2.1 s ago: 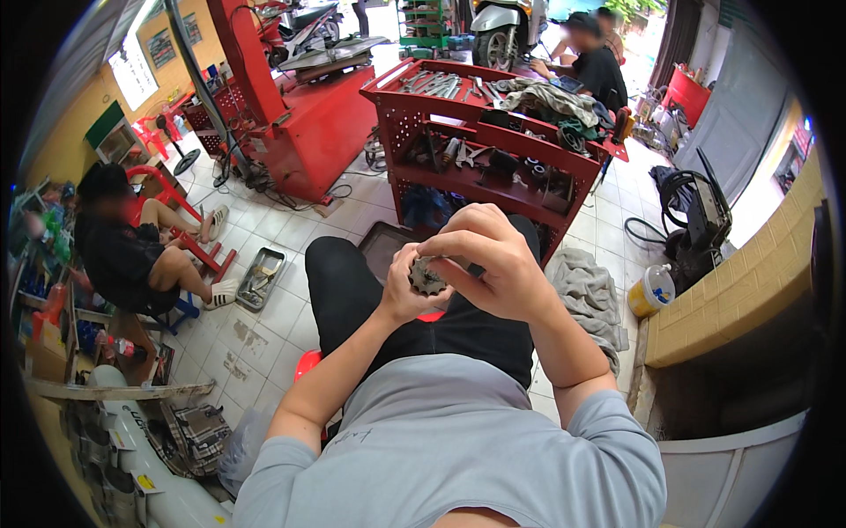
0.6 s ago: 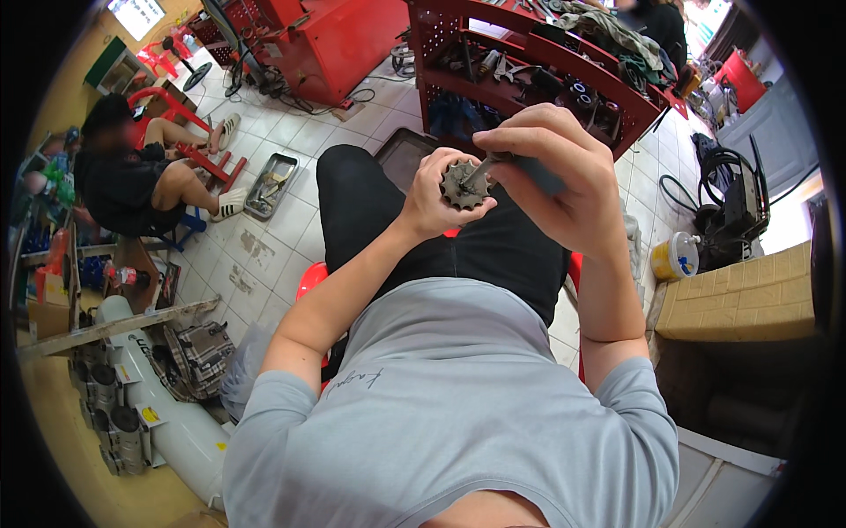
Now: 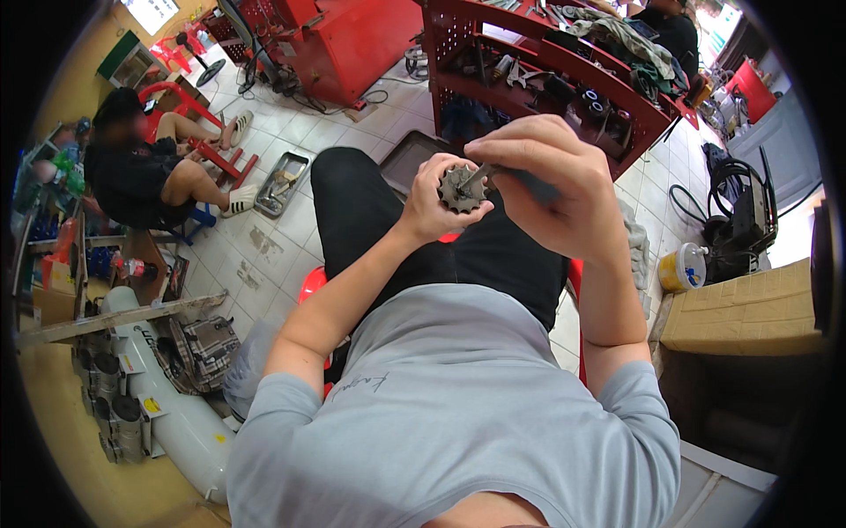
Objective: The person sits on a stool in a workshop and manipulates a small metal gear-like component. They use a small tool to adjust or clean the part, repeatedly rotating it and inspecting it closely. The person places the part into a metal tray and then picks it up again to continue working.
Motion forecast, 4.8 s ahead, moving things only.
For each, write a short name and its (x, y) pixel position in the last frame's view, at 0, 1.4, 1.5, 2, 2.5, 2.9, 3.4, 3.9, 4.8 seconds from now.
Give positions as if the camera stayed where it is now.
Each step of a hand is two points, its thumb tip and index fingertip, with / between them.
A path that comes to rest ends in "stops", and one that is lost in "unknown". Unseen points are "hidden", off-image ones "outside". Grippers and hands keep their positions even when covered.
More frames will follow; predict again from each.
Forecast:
small toothed metal gear component: (461, 189) (469, 191) (468, 192) (470, 187) (465, 193) (471, 181) (491, 186) (470, 192) (461, 186)
slim metal socket tool: (477, 177) (489, 178) (489, 179) (492, 170) (481, 180) (495, 166) (525, 165) (492, 177) (479, 177)
left hand: (486, 211)/(471, 173) (494, 218)/(480, 178) (494, 219)/(481, 180) (495, 213)/(487, 172) (490, 223)/(477, 182) (497, 210)/(486, 166) (514, 222)/(510, 175) (495, 224)/(488, 178) (485, 216)/(477, 174)
right hand: (496, 177)/(476, 154) (496, 183)/(483, 152) (495, 183)/(480, 153) (494, 177)/(502, 147) (503, 184)/(476, 163) (519, 166)/(507, 142) (553, 157)/(544, 125) (502, 180)/(493, 144) (496, 180)/(479, 155)

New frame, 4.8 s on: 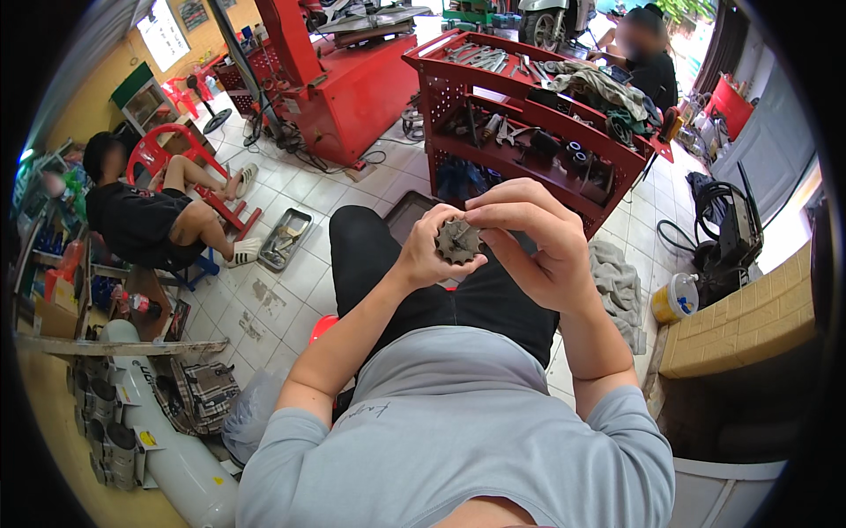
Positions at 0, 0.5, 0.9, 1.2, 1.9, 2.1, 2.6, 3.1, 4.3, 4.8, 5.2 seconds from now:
small toothed metal gear component: (456, 242) (460, 245) (463, 243) (460, 260) (448, 278) (448, 276) (462, 212) (464, 209) (476, 242) (474, 240) (471, 235)
slim metal socket tool: (471, 231) (480, 229) (479, 226) (480, 247) (460, 264) (451, 266) (471, 175) (484, 164) (503, 224) (498, 220) (499, 211)
left hand: (479, 267)/(470, 230) (484, 270)/(476, 233) (487, 271)/(480, 229) (481, 287)/(473, 247) (471, 301)/(462, 264) (471, 300)/(460, 262) (489, 241)/(478, 201) (492, 241)/(478, 195) (498, 271)/(491, 229) (496, 269)/(490, 228) (495, 262)/(487, 222)
right hand: (485, 233)/(470, 213) (491, 232)/(475, 206) (485, 233)/(482, 201) (475, 256)/(476, 226) (463, 276)/(452, 249) (463, 272)/(449, 245) (469, 163)/(474, 133) (501, 150)/(477, 111) (507, 235)/(505, 191) (507, 226)/(505, 186) (506, 219)/(502, 184)

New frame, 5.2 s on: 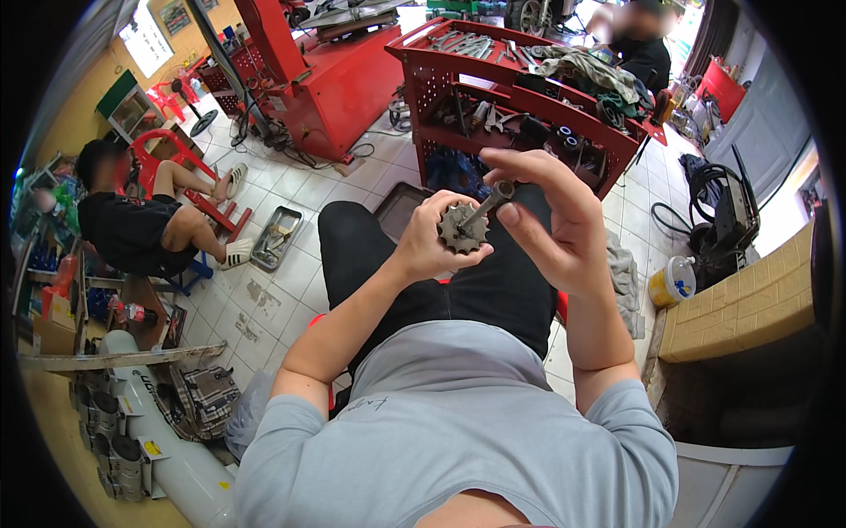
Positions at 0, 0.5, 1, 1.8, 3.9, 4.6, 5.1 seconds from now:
small toothed metal gear component: (461, 227) (451, 215) (451, 214) hidden hidden (452, 216) (451, 217)
left hand: (487, 254)/(477, 212) (477, 240)/(466, 201) (475, 236)/(463, 199) unknown

